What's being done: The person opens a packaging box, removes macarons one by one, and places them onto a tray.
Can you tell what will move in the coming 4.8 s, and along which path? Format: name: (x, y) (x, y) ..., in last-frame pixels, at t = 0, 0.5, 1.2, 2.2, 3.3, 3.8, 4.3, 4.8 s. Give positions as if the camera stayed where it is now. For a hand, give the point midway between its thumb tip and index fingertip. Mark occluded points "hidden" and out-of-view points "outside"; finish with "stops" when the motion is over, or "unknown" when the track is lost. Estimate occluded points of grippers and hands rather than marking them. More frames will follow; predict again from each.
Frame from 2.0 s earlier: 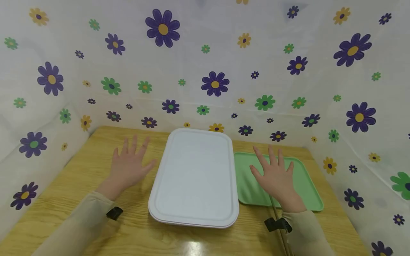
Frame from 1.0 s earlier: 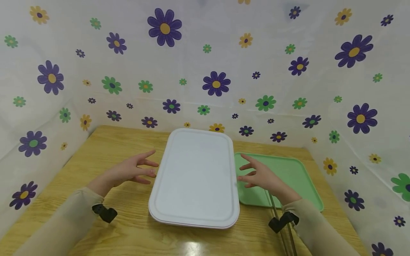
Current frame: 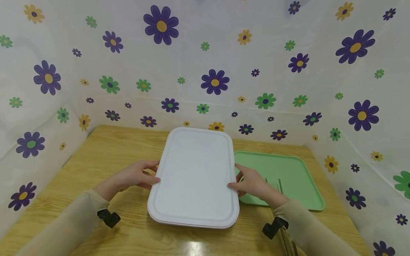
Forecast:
white plastic lid: (195, 176) (196, 177) (194, 171) (164, 165) (106, 166) (95, 171) (99, 174) (98, 180)
left hand: (165, 169) (165, 170) (161, 168) (131, 167) (72, 170) (61, 173) (66, 175) (67, 175)
right hand: (231, 172) (233, 173) (228, 168) (198, 163) (145, 164) (135, 168) (133, 173) (129, 175)

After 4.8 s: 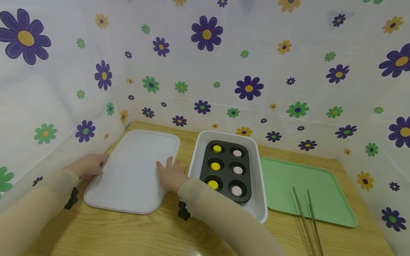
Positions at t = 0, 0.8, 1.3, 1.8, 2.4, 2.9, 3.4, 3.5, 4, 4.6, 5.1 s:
metal tongs: (309, 223) (309, 223) (309, 223) (309, 223) (309, 223) (309, 223) (314, 225) (314, 225) (314, 224) (308, 201) (297, 190)
left hand: (108, 163) (137, 154) (168, 155) (185, 157) (188, 160) (192, 165) (195, 169) stops

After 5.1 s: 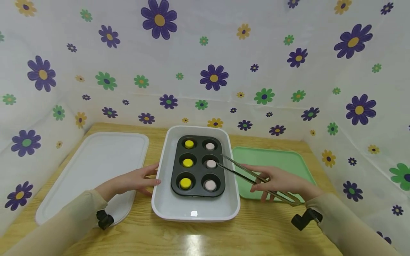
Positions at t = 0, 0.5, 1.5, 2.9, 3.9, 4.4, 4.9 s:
metal tongs: (261, 182) (238, 174) (209, 166) (211, 168) (231, 160) (260, 161) (277, 163)
yellow macaron: (186, 183) (186, 183) (186, 183) (185, 183) (202, 159) (232, 156) (247, 156)
right hand: (246, 174) (230, 171) (210, 168) (207, 172) (229, 162) (256, 164) (269, 165)

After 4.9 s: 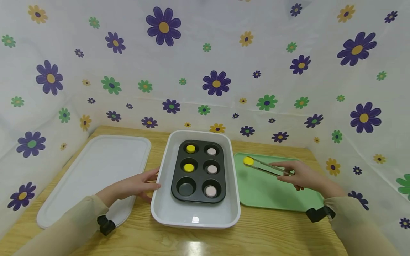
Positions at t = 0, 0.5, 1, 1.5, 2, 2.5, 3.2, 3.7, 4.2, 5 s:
metal tongs: (277, 170) (278, 170) (276, 170) (278, 170) (276, 165) (258, 156) (230, 158) (221, 163) (219, 166) (215, 167)
right hand: (271, 171) (271, 170) (269, 170) (270, 170) (269, 165) (252, 157) (226, 160) (218, 164) (214, 166) (210, 167)

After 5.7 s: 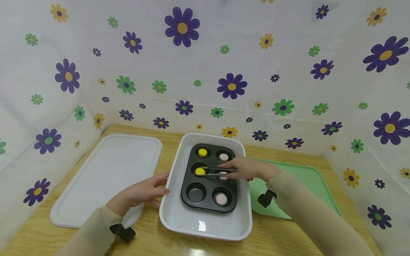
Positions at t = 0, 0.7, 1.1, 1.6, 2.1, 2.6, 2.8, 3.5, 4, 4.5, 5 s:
metal tongs: (227, 172) (241, 164) (263, 163) (284, 171) (302, 178) (311, 182) (312, 182) (311, 183) (310, 181) (295, 170) (271, 161)
yellow macaron: (201, 171) (210, 159) (232, 154) (252, 159) (271, 162) (281, 168) (283, 168) (284, 171) (283, 172) (283, 172) hidden
right hand: (222, 172) (236, 165) (258, 164) (277, 171) (295, 175) (303, 180) (304, 181) (303, 183) (303, 180) (288, 169) (265, 161)

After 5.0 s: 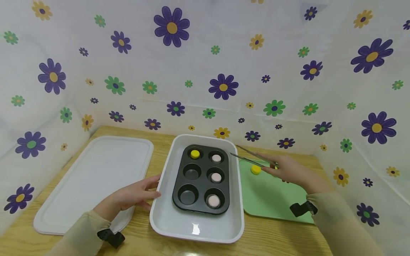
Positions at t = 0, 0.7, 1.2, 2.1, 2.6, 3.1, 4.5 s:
metal tongs: (263, 161) (233, 157) (224, 155) (220, 153) (220, 153) (219, 153) (244, 157)
yellow macaron: (195, 154) (195, 154) (195, 154) (195, 154) (194, 154) (194, 153) (214, 152)
right hand: (257, 161) (230, 158) (221, 156) (215, 155) (214, 155) (213, 156) (238, 158)

